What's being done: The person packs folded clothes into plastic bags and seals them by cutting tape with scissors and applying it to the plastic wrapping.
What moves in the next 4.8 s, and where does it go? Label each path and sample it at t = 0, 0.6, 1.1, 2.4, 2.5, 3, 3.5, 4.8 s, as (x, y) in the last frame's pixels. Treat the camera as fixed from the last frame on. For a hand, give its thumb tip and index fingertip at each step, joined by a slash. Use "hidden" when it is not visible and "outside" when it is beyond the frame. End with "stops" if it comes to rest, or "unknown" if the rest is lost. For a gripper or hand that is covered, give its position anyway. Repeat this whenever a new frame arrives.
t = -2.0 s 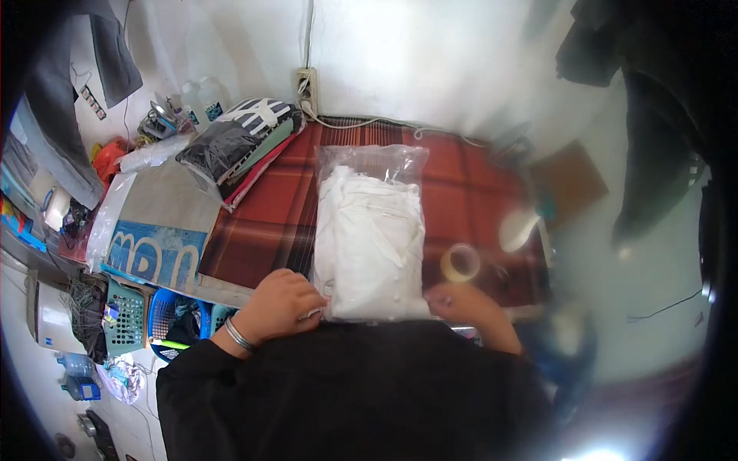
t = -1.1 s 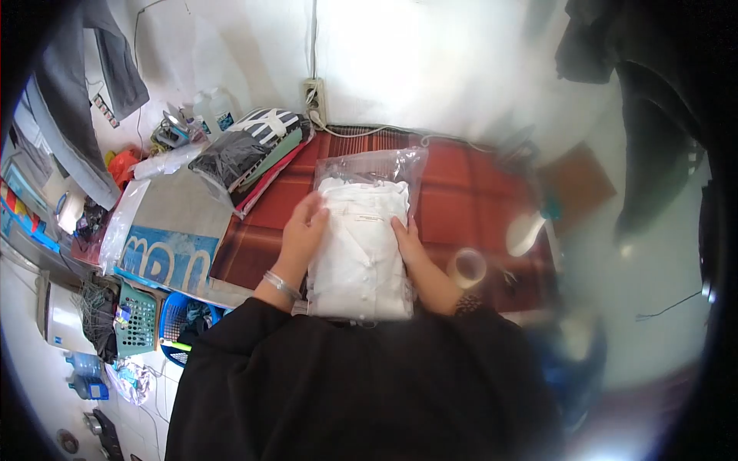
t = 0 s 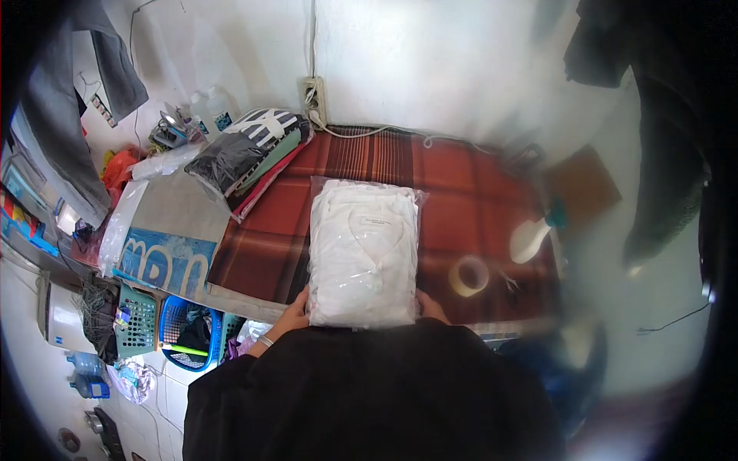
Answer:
clear plastic bag of folded clothes: (364, 254) (366, 237) (368, 251) (363, 222) (362, 239) (363, 242) (383, 277) (372, 265)
left hand: (319, 312)/(313, 282) (314, 269)/(311, 264) (320, 308)/(328, 305) (228, 212)/(250, 238) (214, 198)/(234, 228) (226, 191)/(240, 221) (211, 263)/(218, 297) (263, 237)/(300, 200)
right hand: (404, 311)/(409, 288) (401, 291)/(405, 281) (405, 290)/(405, 283) (504, 227)/(494, 254) (513, 213)/(503, 243) (509, 202)/(502, 228) (536, 272)/(506, 279) (456, 237)/(443, 208)

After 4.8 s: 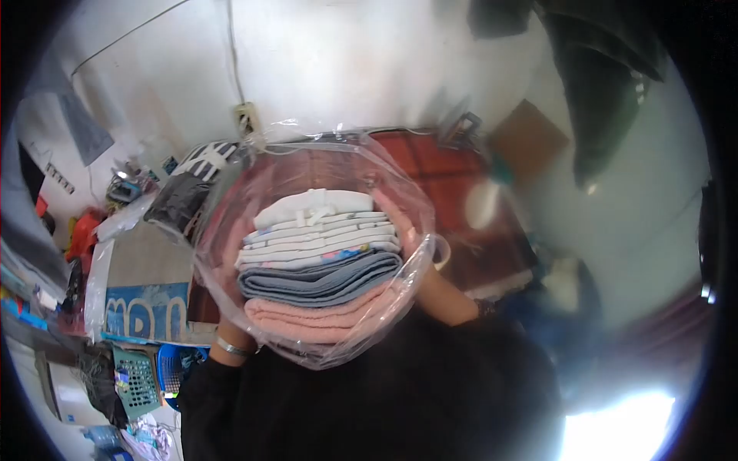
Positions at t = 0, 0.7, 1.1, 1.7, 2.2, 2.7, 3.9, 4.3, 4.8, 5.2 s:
clear plastic bag of folded clothes: (319, 263) (307, 258) (300, 267) (264, 277) (321, 299) (357, 289) (277, 295) (287, 281) (279, 270) (297, 249)
white spray bottle with teal trigger: (485, 201) (485, 201) (477, 166) (420, 181) (495, 206) (473, 190) hidden (471, 190) stops
left hand: (216, 259)/(245, 221) (260, 321)/(257, 316) (266, 333)/(256, 331) (252, 336)/(242, 333) (297, 350)/(290, 346) (286, 331)/(279, 329) (203, 257)/(195, 255) (206, 238)/(198, 237) (213, 240)/(204, 211) (328, 295)/(312, 239)
right hand: (391, 218)/(376, 195) (483, 168)/(486, 165) (429, 166)/(407, 153) (400, 209)/(381, 194) (479, 174)/(484, 170) (473, 194)/(480, 186) (436, 234)/(433, 222) (330, 303)/(311, 245) (336, 309)/(309, 243) (319, 239)/(299, 159)

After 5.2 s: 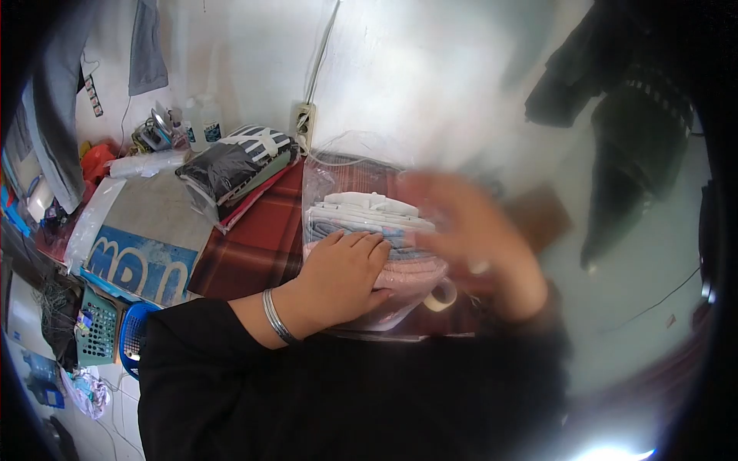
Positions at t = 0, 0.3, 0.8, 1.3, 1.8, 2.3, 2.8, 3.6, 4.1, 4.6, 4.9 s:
clear plastic bag of folded clothes: (371, 248) (369, 247) (366, 250) (371, 250) (353, 254) (360, 250) (368, 254) (390, 262) (402, 266) stops
left hand: (386, 294)/(388, 243) (393, 295)/(406, 240) (392, 283)/(384, 225) (366, 289)/(366, 222) (362, 278)/(351, 222) (317, 244)/(316, 220) (343, 288)/(338, 236) (366, 295)/(385, 248) (369, 294)/(387, 246) (359, 294)/(383, 246) (354, 296)/(374, 246)
right hand: (409, 243)/(407, 176) (393, 154)/(392, 129) (392, 230)/(391, 224) (395, 239)/(390, 226) (373, 262)/(375, 231) (375, 277)/(381, 238) (377, 282)/(383, 241) (451, 243)/(447, 218) (452, 234)/(445, 218) (479, 265)/(470, 256) (555, 285)/(553, 284)

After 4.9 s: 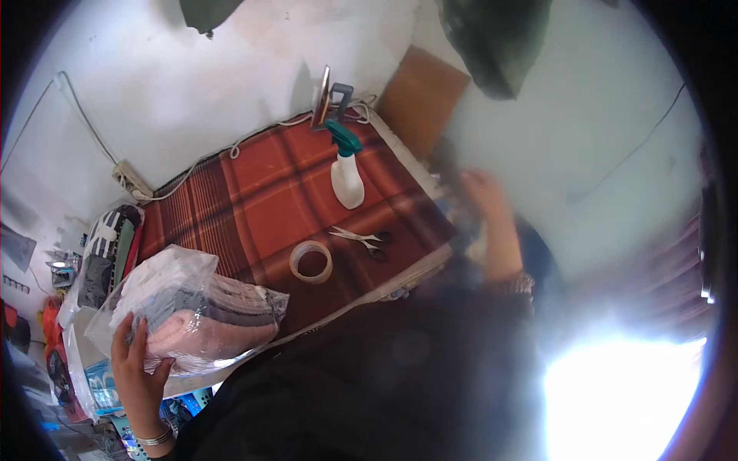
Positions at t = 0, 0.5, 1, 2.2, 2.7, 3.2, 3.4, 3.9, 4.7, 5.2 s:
clear plastic bag of folded clothes: (190, 311) (197, 310) (167, 316) (126, 350) (137, 343) (151, 330) (151, 330) (156, 335) (197, 338) (196, 332)
left hand: (166, 367)/(142, 323) (164, 369)/(140, 323) (165, 364)/(135, 327) (153, 370)/(132, 347) (162, 374)/(132, 346) (168, 371)/(142, 340) (168, 370)/(141, 338) (171, 375)/(144, 344) (167, 360)/(137, 326) (164, 350)/(138, 316)
right hand: (464, 174)/(465, 170) (467, 223)/(470, 222) (466, 201)/(470, 199) (118, 334)/(111, 312) (332, 260)/(333, 253) (350, 280)/(348, 268) (349, 283)/(352, 274) (351, 285)/(357, 283) (583, 405)/(598, 406) (622, 413)/(631, 423)

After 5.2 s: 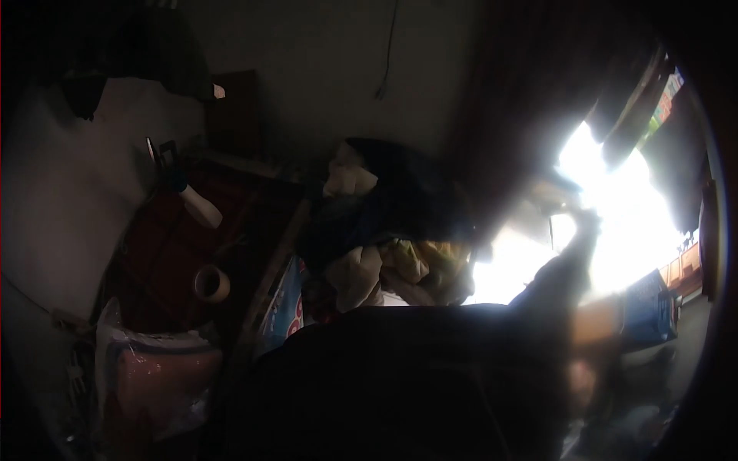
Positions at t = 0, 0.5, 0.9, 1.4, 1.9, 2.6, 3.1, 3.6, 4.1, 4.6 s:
clear plastic bag of folded clothes: (152, 380) (158, 377) (151, 369) (121, 387) (110, 405) stops
left hand: (139, 408)/(107, 389) (142, 421)/(110, 403) (148, 429)/(111, 401) (146, 421)/(109, 400) (143, 432)/(112, 411) (140, 429)/(121, 425) (143, 433)/(115, 420) stops
right hand: (590, 205)/(608, 204) (338, 148)/(340, 146) (308, 173)/(312, 167) (280, 156)/(284, 156) (104, 350)/(101, 345) (97, 378)/(117, 396) (103, 382)/(125, 396) (112, 405)/(110, 381) (148, 409)/(120, 393) (146, 419)/(119, 397)

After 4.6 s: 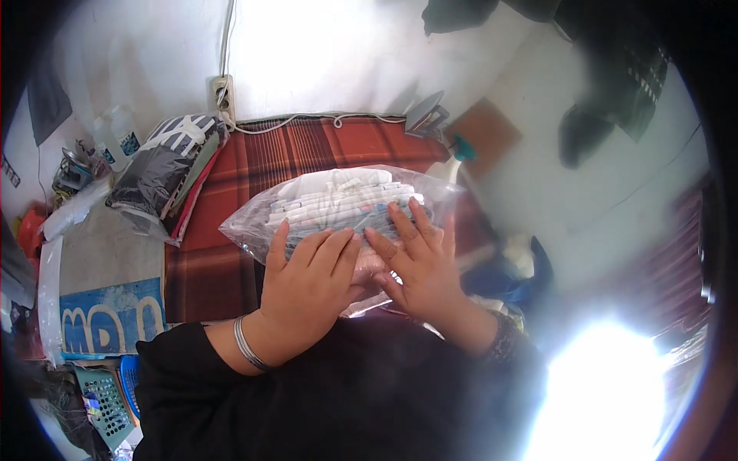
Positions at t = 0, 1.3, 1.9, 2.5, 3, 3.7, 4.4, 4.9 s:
clear plastic bag of folded clothes: (344, 230) (371, 224) (365, 223) (374, 219) (384, 213) (362, 219) (365, 216) (351, 223)
left hand: (356, 288)/(354, 243) (433, 238)/(423, 186) (439, 246)/(434, 195) (453, 239)/(440, 194) (427, 240)/(429, 197) (382, 210)/(387, 202) (402, 252)/(393, 205) (397, 253)/(385, 211)
right hand: (374, 277)/(369, 232) (424, 183)/(417, 164) (433, 168)/(422, 151) (454, 189)/(407, 175) (421, 219)/(402, 168) (405, 255)/(388, 189) (420, 255)/(400, 210) (349, 153)/(360, 168)

